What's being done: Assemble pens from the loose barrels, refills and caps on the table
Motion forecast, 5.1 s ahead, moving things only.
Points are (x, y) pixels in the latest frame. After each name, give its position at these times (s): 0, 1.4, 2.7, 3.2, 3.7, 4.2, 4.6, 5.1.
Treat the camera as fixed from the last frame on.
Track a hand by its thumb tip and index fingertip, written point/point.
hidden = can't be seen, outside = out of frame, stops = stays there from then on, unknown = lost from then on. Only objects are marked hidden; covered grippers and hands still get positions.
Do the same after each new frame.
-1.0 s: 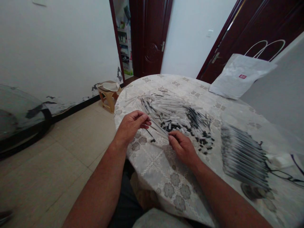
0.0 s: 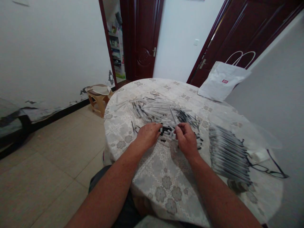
translucent pen barrel: (173, 118) (185, 133) (167, 141) (164, 141) (164, 146) (194, 144) (227, 129) (220, 127)
translucent pen cap: hidden (165, 130) (155, 135) (155, 136) (159, 141) (188, 144) hidden hidden
left hand: (159, 133)/(163, 129) (169, 133)/(166, 131) (160, 137)/(157, 134) (160, 137)/(156, 135) (165, 145)/(160, 140) (166, 145)/(162, 141) (174, 147)/(168, 144) (170, 148)/(167, 145)
right hand: (176, 127)/(177, 127) (197, 139)/(191, 136) (177, 150)/(172, 145) (174, 148)/(170, 149) (170, 154)/(168, 152) (203, 147)/(200, 147) (237, 135)/(234, 133) (229, 131)/(224, 130)

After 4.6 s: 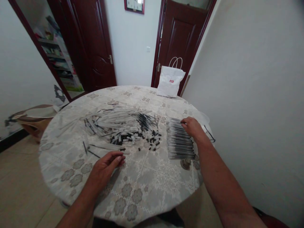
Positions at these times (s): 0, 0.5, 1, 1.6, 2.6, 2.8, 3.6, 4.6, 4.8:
translucent pen barrel: hidden hidden hidden (109, 154) (110, 157) (109, 160) (70, 170) (72, 171) (81, 167)
thin black pen refill: hidden hidden hidden hidden hidden hidden (91, 159) (106, 158) (114, 157)
left hand: (124, 157)/(123, 155) (123, 159)/(124, 157) (118, 157)/(120, 156) (96, 159)/(99, 155) (99, 158)/(102, 157) (96, 158)/(100, 156) (56, 169)/(64, 170) (60, 167)/(67, 171) (70, 163)/(79, 166)
right hand: (182, 124)/(181, 123) (179, 123)/(177, 123) (163, 127)/(161, 125) (129, 157)/(131, 157) (126, 157)/(125, 157) (125, 159)/(124, 158) (105, 161)/(106, 158) (114, 158)/(114, 158) (122, 159)/(122, 159)

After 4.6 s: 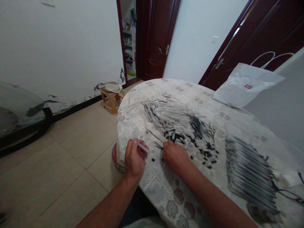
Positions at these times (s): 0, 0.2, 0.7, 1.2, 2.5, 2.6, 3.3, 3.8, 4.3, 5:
translucent pen barrel: (143, 148) (149, 148) (167, 145) (170, 135) (178, 136) (177, 136) (182, 139) (182, 140) (192, 150) (179, 137)
thin black pen refill: (159, 146) (165, 148) (190, 150) (196, 146) (195, 150) (196, 149) (196, 147) (194, 147) hidden hidden
left hand: (137, 140)/(138, 145) (143, 140)/(146, 145) (166, 146)/(168, 151) (170, 129)/(172, 135) (178, 132)/(173, 133) (180, 134)/(174, 134) (183, 136)/(177, 136) (188, 139)/(180, 138) (200, 150)/(192, 148) (179, 133)/(174, 135)
right hand: (166, 150)/(166, 149) (172, 154)/(172, 154) (192, 159)/(191, 160) (196, 156)/(194, 157) (200, 153)/(198, 151) (200, 152)/(199, 151) (203, 151)/(200, 149) (198, 156)/(196, 150) (208, 151)/(196, 146) (188, 167)/(184, 167)

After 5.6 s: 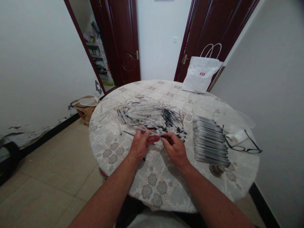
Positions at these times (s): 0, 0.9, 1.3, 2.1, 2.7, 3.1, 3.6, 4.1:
translucent pen barrel: (148, 132) (151, 133) (151, 133) (151, 134) (152, 135) (157, 131) (169, 127) (162, 129)
left hand: (151, 130)/(147, 131) (154, 133)/(150, 133) (154, 133)/(150, 133) (154, 134)/(150, 134) (155, 134)/(151, 135) (157, 132)/(155, 134) (157, 134)/(161, 131) (144, 122)/(145, 122)
right hand: (163, 139)/(162, 137) (166, 137)/(164, 143) (164, 139)/(163, 142) (164, 141)/(163, 141) (165, 139)/(165, 147) (168, 137)/(165, 136) (177, 132)/(174, 131) (173, 135)/(171, 133)

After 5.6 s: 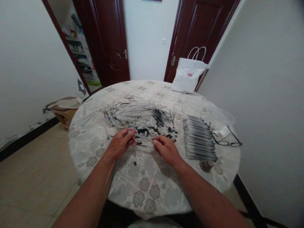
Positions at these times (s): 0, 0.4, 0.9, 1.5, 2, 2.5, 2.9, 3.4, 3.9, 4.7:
translucent pen barrel: (143, 137) (145, 140) (195, 135) (198, 138) hidden hidden hidden hidden hidden hidden
left hand: (135, 132)/(137, 133) (142, 138)/(142, 137) (138, 163)/(138, 156) (136, 168)/(137, 161) (137, 158)/(139, 155) unknown
right hand: (154, 142)/(152, 143) (151, 147)/(149, 147) (198, 139)/(195, 139) (205, 143)/(202, 141) (201, 141)/(199, 139) (158, 149)/(157, 150) (152, 148)/(154, 149) (154, 146)/(155, 147) stops

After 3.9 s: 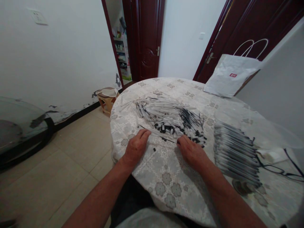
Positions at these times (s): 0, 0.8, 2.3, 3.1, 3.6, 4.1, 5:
translucent pen barrel: hidden hidden hidden (148, 144) (146, 131) (154, 122) (154, 123)
thin black pen refill: (168, 140) (168, 140) (163, 140) (161, 139) (159, 139) (169, 134) (169, 131)
left hand: (144, 138)/(151, 133) (145, 138)/(151, 133) (149, 139)/(153, 136) (145, 134)/(147, 133) (147, 130)/(141, 120) (160, 126)/(146, 112) (162, 127)/(144, 112)
right hand: (179, 144)/(179, 146) (180, 144)/(180, 146) (173, 140)/(174, 143) (155, 150)/(156, 148) (165, 140)/(165, 140) (174, 135)/(172, 132) (172, 134)/(169, 133)

